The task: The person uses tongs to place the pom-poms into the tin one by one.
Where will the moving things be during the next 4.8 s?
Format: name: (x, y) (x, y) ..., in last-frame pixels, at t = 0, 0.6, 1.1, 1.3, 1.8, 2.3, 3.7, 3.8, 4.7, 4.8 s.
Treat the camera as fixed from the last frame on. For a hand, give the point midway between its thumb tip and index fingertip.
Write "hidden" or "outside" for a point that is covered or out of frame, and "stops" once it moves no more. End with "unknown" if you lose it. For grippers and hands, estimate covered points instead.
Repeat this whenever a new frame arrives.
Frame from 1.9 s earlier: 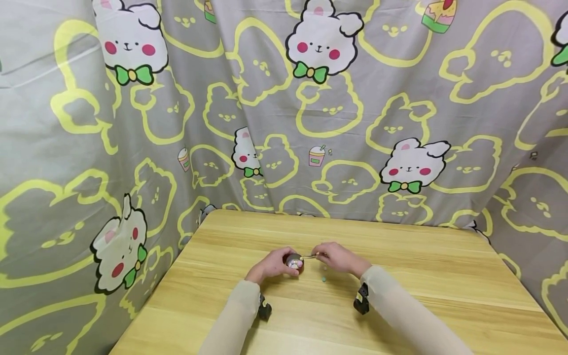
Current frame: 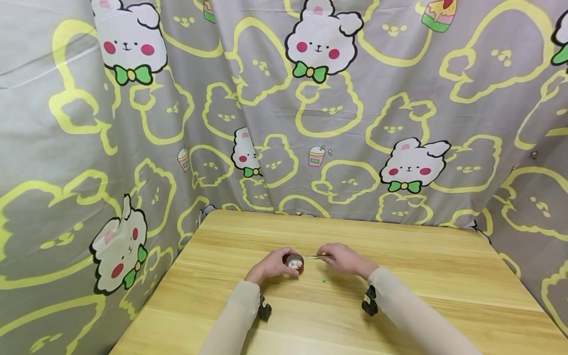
metal tongs: (317, 256) (332, 257) (336, 261) (336, 263) (336, 263) (336, 265) (338, 264) (338, 263) (337, 256) (335, 255)
pink pom-pom: (325, 268) (325, 268) (325, 268) (325, 268) (325, 268) (326, 268) (328, 266) (328, 265) (327, 257) (326, 256)
right hand: (320, 259) (334, 260) (337, 264) (337, 266) (339, 267) (339, 269) (341, 268) (342, 267) (339, 260) (338, 259)

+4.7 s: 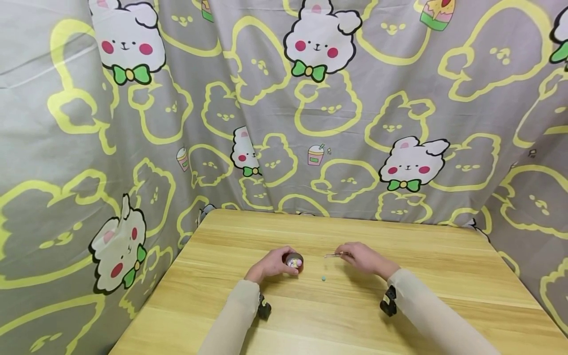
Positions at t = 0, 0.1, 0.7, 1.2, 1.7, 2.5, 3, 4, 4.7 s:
metal tongs: (336, 254) (335, 253) (328, 250) (320, 250) (310, 253) (306, 255) (305, 256) (315, 258) (326, 264)
pink pom-pom: (327, 256) (325, 255) (319, 252) (310, 252) (301, 255) (298, 258) stops
right hand: (338, 259) (337, 258) (330, 255) (319, 254) (312, 256) (309, 258) (309, 259) (316, 262) (328, 268)

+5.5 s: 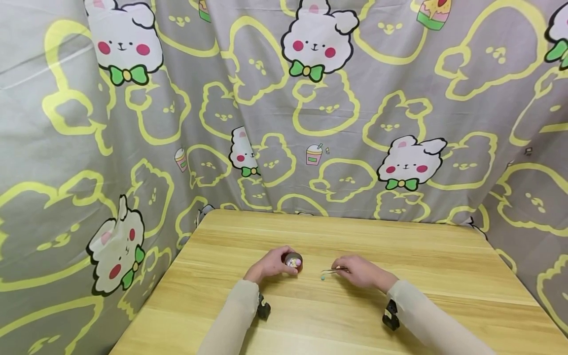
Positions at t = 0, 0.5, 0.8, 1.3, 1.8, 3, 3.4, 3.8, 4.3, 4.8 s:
metal tongs: (332, 270) (332, 273) (333, 274) (334, 274) hidden (336, 256) (330, 252) (322, 248) (312, 249) (308, 252)
teal pom-pom: (322, 278) (322, 278) (322, 278) (324, 278) hidden (325, 258) (320, 254) (312, 250) (302, 251) (298, 255)

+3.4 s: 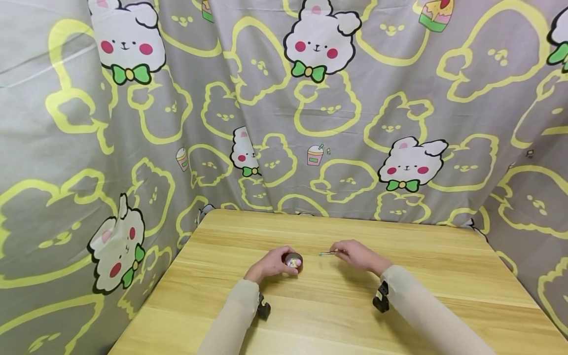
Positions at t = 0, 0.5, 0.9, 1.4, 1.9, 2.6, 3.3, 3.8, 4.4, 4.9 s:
metal tongs: (331, 252) (322, 248) (312, 250) (308, 252) (306, 254) (305, 254) (320, 251) (337, 251) (344, 253) (349, 259)
teal pom-pom: (320, 254) (312, 250) (303, 252) (298, 255) (296, 257) stops
right hand: (333, 256) (325, 252) (316, 252) (312, 255) (309, 257) (308, 256) (322, 255) (338, 255) (346, 257) (350, 263)

